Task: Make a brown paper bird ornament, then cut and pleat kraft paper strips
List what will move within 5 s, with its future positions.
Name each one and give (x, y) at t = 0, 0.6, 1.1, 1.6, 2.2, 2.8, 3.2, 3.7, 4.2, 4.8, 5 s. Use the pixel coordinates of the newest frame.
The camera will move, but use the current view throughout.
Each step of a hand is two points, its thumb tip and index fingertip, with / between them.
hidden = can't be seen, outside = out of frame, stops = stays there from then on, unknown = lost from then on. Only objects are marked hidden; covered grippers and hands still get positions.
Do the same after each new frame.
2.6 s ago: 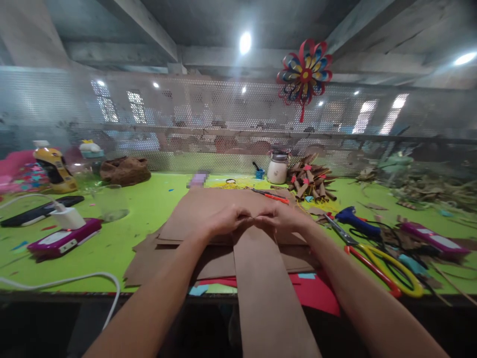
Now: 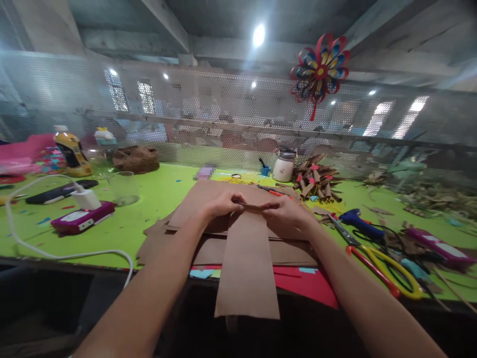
brown kraft paper strip: (248, 262) (256, 269) (250, 268) (248, 262) (259, 264) (258, 267) (245, 267) (253, 270) (253, 270) (258, 271) (260, 274)
left hand: (243, 211)/(246, 210) (252, 213)/(246, 222) (255, 214)/(251, 221) (253, 212)/(254, 216) (254, 213)/(253, 218) (257, 213)/(258, 210) (255, 215)/(256, 215) (256, 216)/(257, 217) (256, 215)/(256, 217) (253, 215)/(245, 222) (254, 213)/(242, 220)
right hand: (265, 215)/(258, 212) (260, 216)/(253, 216) (258, 214)/(249, 206) (261, 211)/(259, 215) (261, 214)/(257, 217) (259, 215)/(256, 217) (259, 214)/(261, 219) (259, 214)/(263, 223) (260, 213)/(268, 222) (263, 216)/(272, 224) (266, 214)/(274, 222)

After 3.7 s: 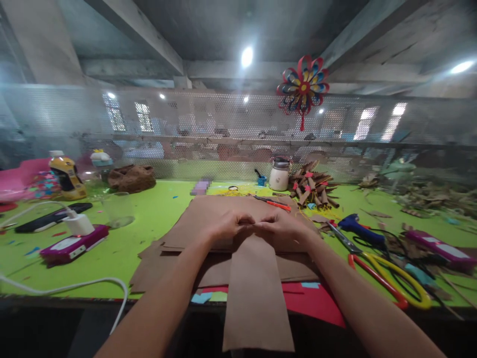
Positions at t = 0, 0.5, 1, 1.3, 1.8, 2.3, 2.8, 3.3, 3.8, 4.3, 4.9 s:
brown kraft paper strip: (256, 288) (255, 289) (260, 290) (263, 293) (256, 282) (245, 292) (244, 292) (239, 281) (249, 295) (262, 299) (247, 277)
left hand: (255, 229)/(256, 231) (255, 228)/(255, 230) (252, 229)/(244, 236) (252, 227)/(241, 234) (249, 223)/(237, 230) (252, 229)/(251, 234) (252, 230)/(254, 231) (248, 220)/(246, 225) (252, 226)/(256, 225) (250, 214)/(255, 222) (244, 228)/(246, 229)
right hand: (258, 227)/(263, 236) (258, 226)/(267, 234) (262, 229)/(272, 237) (265, 227)/(274, 234) (264, 221)/(276, 230) (255, 230)/(260, 237) (256, 231)/(259, 236) (260, 222)/(264, 231) (262, 231)/(252, 224) (256, 229)/(256, 236) (258, 226)/(252, 221)

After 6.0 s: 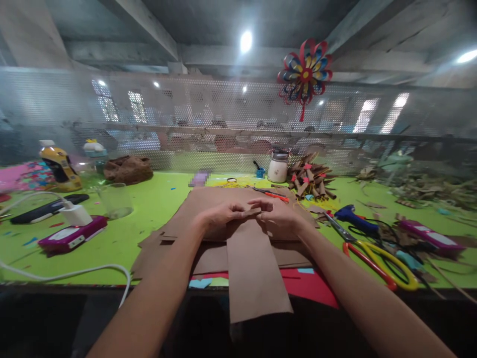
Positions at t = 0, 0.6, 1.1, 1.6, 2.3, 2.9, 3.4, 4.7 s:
brown kraft paper strip: (255, 266) (254, 268) (256, 269) (259, 261) (254, 268) (255, 275) (252, 277) (256, 264)
left hand: (250, 217)/(249, 224) (250, 220)/(250, 220) (250, 219)/(250, 220) (251, 212)/(246, 222) (249, 217)/(239, 225) (250, 221)/(248, 224) (252, 220)/(249, 224) (243, 218)/(237, 222)
right hand: (256, 218)/(247, 207) (255, 212)/(259, 223) (254, 212)/(257, 221) (259, 209)/(262, 216) (257, 216)/(264, 224) (250, 220)/(253, 228) (252, 219)/(257, 227) (259, 216)/(264, 221)

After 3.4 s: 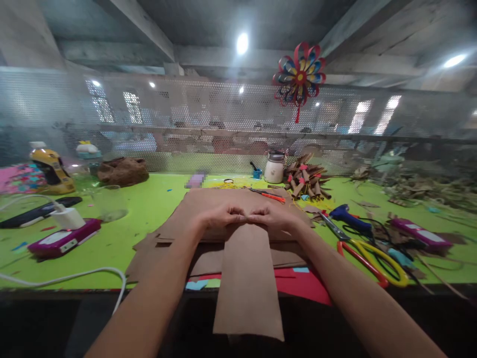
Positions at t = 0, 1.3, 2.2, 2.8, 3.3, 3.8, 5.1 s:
brown kraft paper strip: (248, 278) (252, 265) (244, 255) (245, 247) (238, 269) (233, 273) (246, 264)
left hand: (248, 221)/(245, 225) (240, 219)/(233, 223) (236, 216)/(230, 221) (235, 204)/(233, 207) (245, 213)/(247, 214) (242, 197)/(245, 205) (241, 222)/(240, 221)
right hand: (248, 220)/(254, 228) (256, 217)/(261, 222) (256, 218)/(255, 221) (265, 196)/(259, 201) (256, 217)/(248, 210) (257, 218)/(254, 219) (257, 221)/(248, 224)

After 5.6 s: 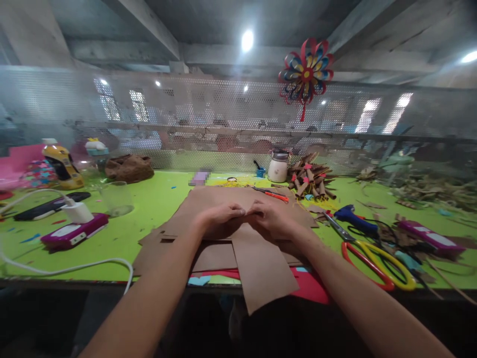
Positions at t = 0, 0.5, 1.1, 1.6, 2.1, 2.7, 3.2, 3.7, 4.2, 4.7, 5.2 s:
brown kraft paper strip: (261, 263) (259, 263) (259, 260) (260, 258) (259, 259) (254, 257) (244, 256) (249, 255) (248, 259) stops
right hand: (253, 216)/(246, 219) (251, 214)/(245, 216) (253, 212)/(258, 221) (255, 206)/(261, 217) (255, 207)/(260, 217) (254, 210)/(256, 219) (254, 213)/(256, 221) unknown

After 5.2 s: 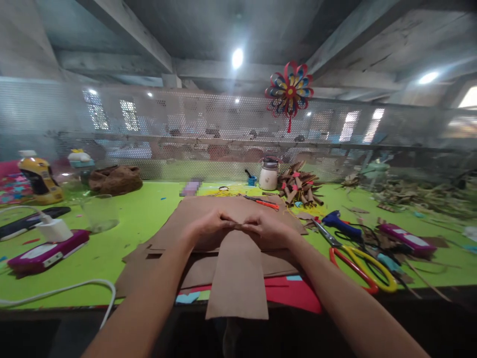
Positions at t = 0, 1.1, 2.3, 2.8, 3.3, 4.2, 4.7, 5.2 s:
brown kraft paper strip: (238, 272) (249, 267) (245, 267) (247, 267) (243, 269) (245, 268) (243, 269) (242, 271)
left hand: (237, 227)/(241, 228) (240, 230)/(238, 233) (239, 230)/(236, 234) (239, 229)/(230, 236) (238, 230)/(235, 233) (237, 230)/(235, 233) (238, 228)/(235, 232) (236, 223)/(235, 228)
right hand: (242, 228)/(245, 237) (248, 230)/(255, 237) (247, 229)/(253, 236) (247, 229)/(254, 237) (244, 231)/(253, 239) (249, 230)/(251, 235) (249, 230)/(253, 236) (251, 221)/(243, 215)

